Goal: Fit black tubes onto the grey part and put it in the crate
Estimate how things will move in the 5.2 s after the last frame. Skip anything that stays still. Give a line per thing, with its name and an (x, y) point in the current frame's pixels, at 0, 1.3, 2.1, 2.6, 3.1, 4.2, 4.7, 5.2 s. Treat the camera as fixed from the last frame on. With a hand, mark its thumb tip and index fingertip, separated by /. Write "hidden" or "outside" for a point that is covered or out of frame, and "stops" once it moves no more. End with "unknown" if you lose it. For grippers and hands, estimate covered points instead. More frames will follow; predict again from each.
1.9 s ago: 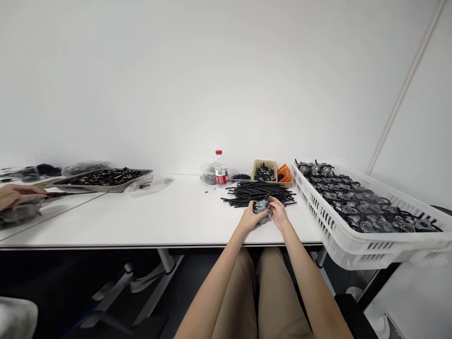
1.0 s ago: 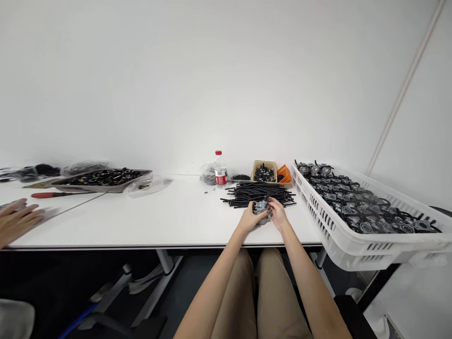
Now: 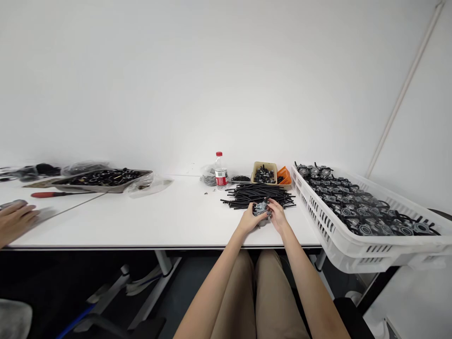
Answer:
grey metal carburetor: (261, 210) (263, 215) (258, 211) (253, 208) (250, 207) (248, 205) (249, 206) hidden
black rubber tube: hidden hidden hidden hidden hidden (286, 198) (285, 203) (269, 209)
left hand: (267, 212)/(260, 207) (260, 204)/(261, 204) (255, 201)/(257, 199) (246, 199)/(250, 199) (241, 197)/(248, 198) (240, 199)/(243, 197) (242, 199)/(244, 198) unknown
right hand: (267, 204)/(266, 199) (265, 206)/(264, 202) (271, 200)/(267, 201) (262, 212)/(262, 206) (270, 203)/(275, 191) (280, 200)/(285, 196) (285, 201)/(289, 198) (278, 202)/(280, 198)

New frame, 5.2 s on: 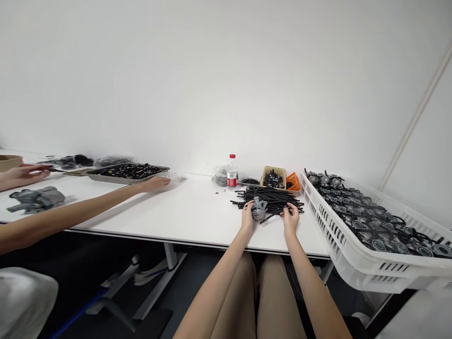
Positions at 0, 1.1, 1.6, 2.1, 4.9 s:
grey metal carburetor: hidden (263, 214) (261, 213) (255, 208) hidden
right hand: (286, 208)/(288, 204) (295, 211)/(296, 208) (295, 211)/(295, 208) (279, 209)/(279, 206) (264, 217)/(268, 218)

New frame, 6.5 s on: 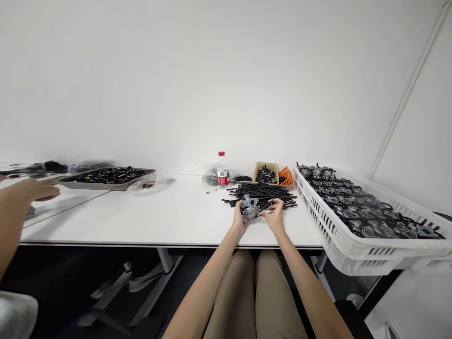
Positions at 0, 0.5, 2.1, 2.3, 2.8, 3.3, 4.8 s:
grey metal carburetor: (250, 207) (249, 208) (249, 209) (249, 210) (252, 212) (256, 215) hidden
left hand: (242, 199)/(248, 202) (243, 199)/(249, 202) (243, 200)/(247, 202) (243, 200)/(247, 202) (244, 202)/(250, 204) (252, 200)/(255, 206) unknown
right hand: (258, 210)/(272, 201) (258, 211)/(273, 203) (257, 212)/(257, 202) (258, 213)/(257, 203) (259, 216)/(257, 199) (260, 213)/(258, 202) (261, 208)/(261, 210)

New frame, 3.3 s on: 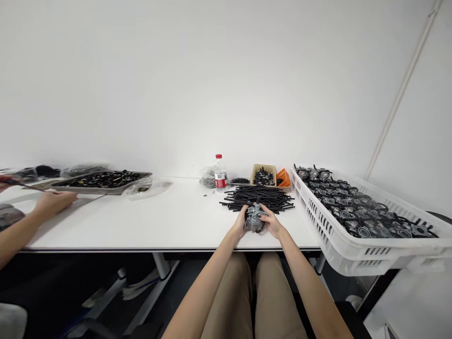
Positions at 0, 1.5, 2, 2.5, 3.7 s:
grey metal carburetor: (254, 218) hidden hidden (249, 209) (249, 200)
black rubber tube: hidden (261, 212) (259, 214) (259, 213) (260, 203)
right hand: (258, 215)/(256, 204) (259, 210)/(259, 212) (257, 211)/(260, 212) (256, 213)/(259, 210) (253, 206)/(255, 191)

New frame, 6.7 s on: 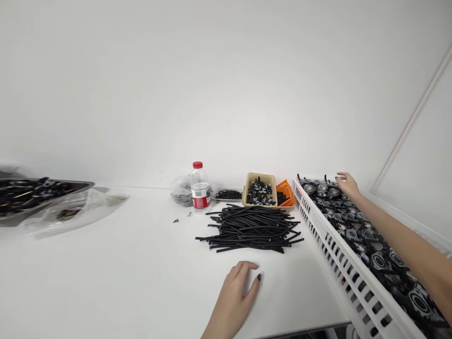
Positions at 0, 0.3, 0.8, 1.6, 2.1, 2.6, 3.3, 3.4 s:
small black fitting: hidden hidden (258, 197) (259, 252) (260, 238) (255, 241) stops
left hand: (255, 276)/(259, 270) (256, 278)/(259, 272) (253, 284)/(260, 277) (255, 279)/(260, 275) (257, 236)/(258, 238) (253, 240)/(254, 243) stops
right hand: (337, 178)/(338, 174) (282, 194)/(277, 192) (256, 199)/(256, 200) (261, 254)/(256, 249) (259, 242)/(259, 241) (253, 244)/(256, 242) stops

